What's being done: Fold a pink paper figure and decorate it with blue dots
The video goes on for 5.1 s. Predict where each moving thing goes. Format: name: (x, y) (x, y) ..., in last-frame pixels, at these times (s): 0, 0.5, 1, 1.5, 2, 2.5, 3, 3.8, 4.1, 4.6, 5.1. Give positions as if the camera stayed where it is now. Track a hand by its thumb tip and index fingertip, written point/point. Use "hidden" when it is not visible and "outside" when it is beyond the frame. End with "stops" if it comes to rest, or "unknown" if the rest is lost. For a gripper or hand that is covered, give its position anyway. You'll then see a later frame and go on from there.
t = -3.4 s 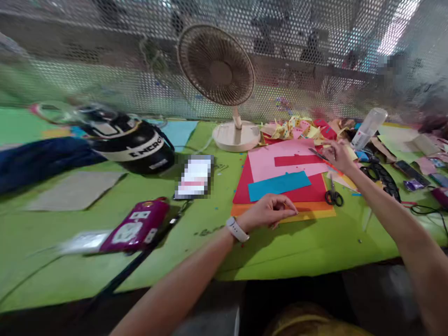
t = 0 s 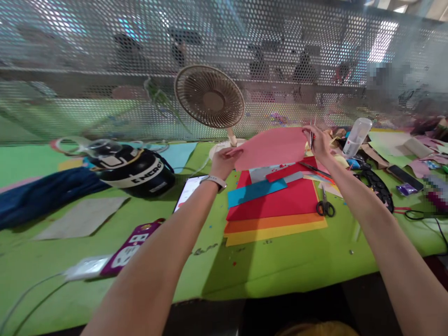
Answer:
pink paper sheet: (272, 148) (259, 144) (250, 184) (272, 227) (292, 258) (288, 225) (288, 200) (280, 193) stops
left hand: (244, 151)/(242, 152) (222, 139)/(220, 142) (221, 173)/(216, 173) (247, 201)/(246, 204) (270, 204)/(263, 206) (257, 196)/(246, 203) (271, 229)/(278, 224) (278, 195)/(272, 183) (268, 192)/(265, 184) stops
right hand: (304, 131)/(298, 130) (327, 124)/(323, 124) (328, 172)/(324, 170) (321, 195)/(307, 184) (324, 234)/(312, 233) (319, 228)/(317, 229) (319, 208)/(317, 205) (294, 180)/(295, 182) (289, 192)/(295, 191) (295, 186)/(306, 195) (299, 183)/(309, 195)

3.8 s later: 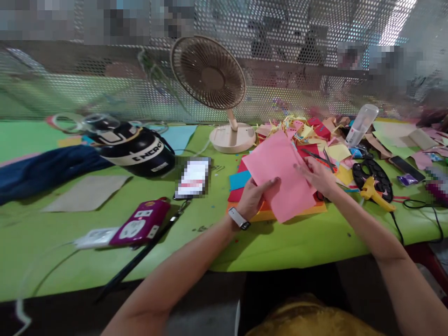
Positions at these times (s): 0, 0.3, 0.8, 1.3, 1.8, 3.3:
left hand: (279, 179)/(272, 167) (269, 175)/(266, 168) (268, 176)/(263, 169) (268, 177)/(264, 168) (268, 177)/(263, 171) (271, 177)/(266, 172)
right hand: (295, 165)/(296, 168) (289, 176)/(295, 177) (296, 170)/(307, 180) (300, 167)/(309, 180) stops

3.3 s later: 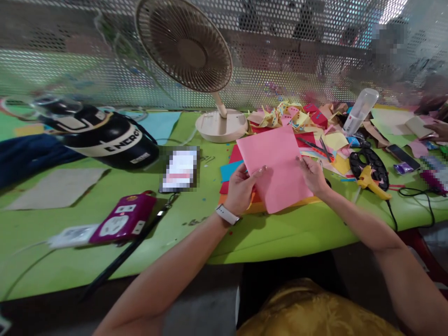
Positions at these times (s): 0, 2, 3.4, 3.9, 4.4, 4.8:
pink paper sheet: (277, 168) (282, 156) (271, 159) (254, 160) (275, 151) (282, 159)
right hand: (297, 156)/(306, 169) (295, 163)/(287, 166) (294, 158)/(297, 164) (295, 168)/(298, 172) (296, 153)/(291, 152) (286, 166)/(277, 164)

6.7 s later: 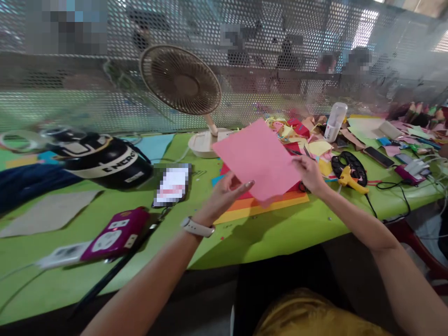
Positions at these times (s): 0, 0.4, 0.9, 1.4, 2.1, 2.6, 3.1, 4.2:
pink paper sheet: (258, 161) (253, 180) (256, 193) (259, 198) (262, 201) (263, 200) (263, 199) hidden
utility knife with red-orange handle: (290, 151) (290, 151) (290, 151) (297, 150) (304, 168) (317, 180) (314, 181) (317, 189)
left hand: (254, 179)/(251, 174) (252, 177)/(250, 177) (254, 186)/(254, 187) (256, 191)/(255, 194) (261, 203)/(262, 197) stops
right hand: (293, 161)/(290, 163) (304, 159)/(310, 158) (313, 164)/(313, 161) (305, 159)/(308, 156) (300, 162)/(304, 167) (302, 171)/(304, 170) (300, 168)/(306, 169) (309, 167)/(309, 168)

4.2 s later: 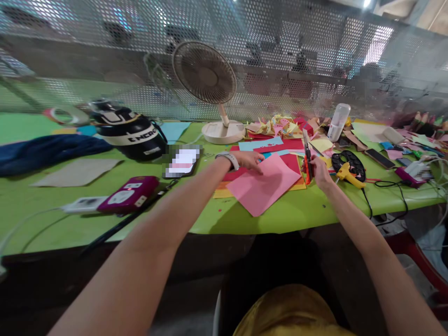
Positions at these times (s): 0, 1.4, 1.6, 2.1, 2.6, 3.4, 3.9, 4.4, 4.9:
pink paper sheet: hidden (250, 170) (250, 170) (254, 176) (254, 177) (255, 179) (255, 179) (253, 169) (260, 169)
utility knife with red-orange handle: (307, 157) (290, 170) (292, 170) (293, 168) (294, 165) (294, 165) (294, 168) (294, 176) (295, 171)
right hand: (309, 160)/(309, 160) (296, 168)/(307, 174) (297, 169)/(308, 175) (297, 167)/(308, 174) (299, 165)/(309, 173) (299, 166)/(307, 170) (297, 169)/(305, 171) (295, 181)/(295, 170) (297, 175)/(295, 170)

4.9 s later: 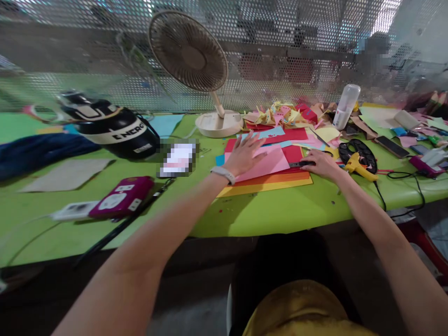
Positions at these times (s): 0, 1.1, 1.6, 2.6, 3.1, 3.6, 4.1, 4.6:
utility knife with red-orange handle: (301, 164) (302, 162) (302, 163) (292, 166) stops

